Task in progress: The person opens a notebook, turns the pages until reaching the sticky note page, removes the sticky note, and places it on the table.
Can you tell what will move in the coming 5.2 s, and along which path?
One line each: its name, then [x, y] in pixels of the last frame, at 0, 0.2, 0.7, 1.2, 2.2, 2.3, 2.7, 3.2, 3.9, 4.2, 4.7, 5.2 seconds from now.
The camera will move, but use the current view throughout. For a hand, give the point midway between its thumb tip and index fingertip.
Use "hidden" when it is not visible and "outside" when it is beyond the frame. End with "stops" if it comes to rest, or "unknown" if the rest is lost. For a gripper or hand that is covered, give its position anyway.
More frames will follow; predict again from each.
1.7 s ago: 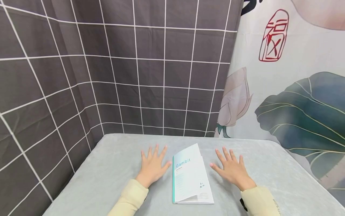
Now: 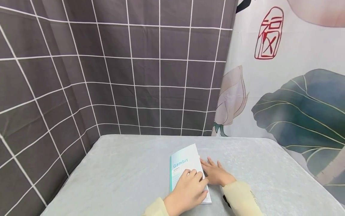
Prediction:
white notebook with teal spine: [188, 172] [188, 172] [188, 174] [188, 175] [178, 174] [177, 174] [173, 174] stops
left hand: [209, 188] [209, 187] [201, 179] [193, 176] [153, 164] [152, 164] [145, 164] [141, 171] [141, 174] [141, 174] [141, 174] [145, 169]
right hand: [200, 172] [200, 172] [200, 174] [199, 185] [202, 188] unknown

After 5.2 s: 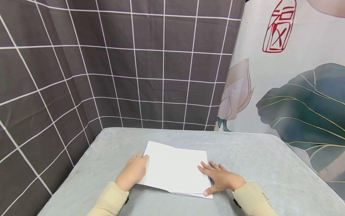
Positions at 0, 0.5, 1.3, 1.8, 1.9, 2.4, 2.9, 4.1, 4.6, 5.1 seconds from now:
left hand: [148, 163] [170, 167] [204, 194] [203, 194] [202, 193] [200, 193] [184, 170] [157, 158] [146, 165] [142, 171]

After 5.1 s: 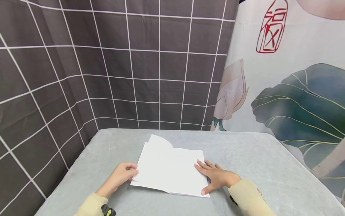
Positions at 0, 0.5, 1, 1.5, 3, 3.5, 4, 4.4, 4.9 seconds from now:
left hand: [139, 172] [136, 178] [136, 181] [136, 180] [181, 177] [193, 188] [193, 191] [192, 191] [190, 191]

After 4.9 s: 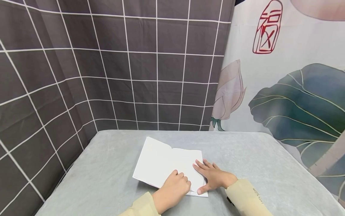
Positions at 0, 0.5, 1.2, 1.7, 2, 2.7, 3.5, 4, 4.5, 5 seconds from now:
left hand: [189, 190] [187, 185] [180, 162] [168, 155] [163, 155] [150, 159] [142, 164] [139, 169] [137, 175] [136, 178]

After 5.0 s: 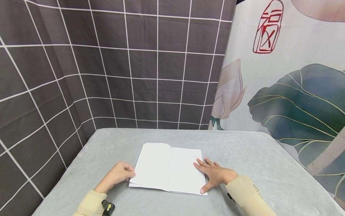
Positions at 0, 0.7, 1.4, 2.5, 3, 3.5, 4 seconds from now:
left hand: [136, 176] [135, 178] [135, 178] [156, 162] [181, 173] [194, 183] [197, 189]

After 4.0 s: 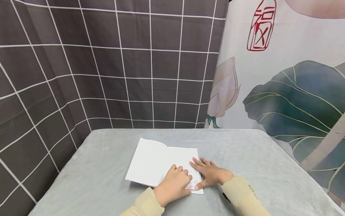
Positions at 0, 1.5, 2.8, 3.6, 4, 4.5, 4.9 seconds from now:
left hand: [192, 188] [189, 185] [160, 155] [145, 160] [140, 163] [135, 169] [132, 173]

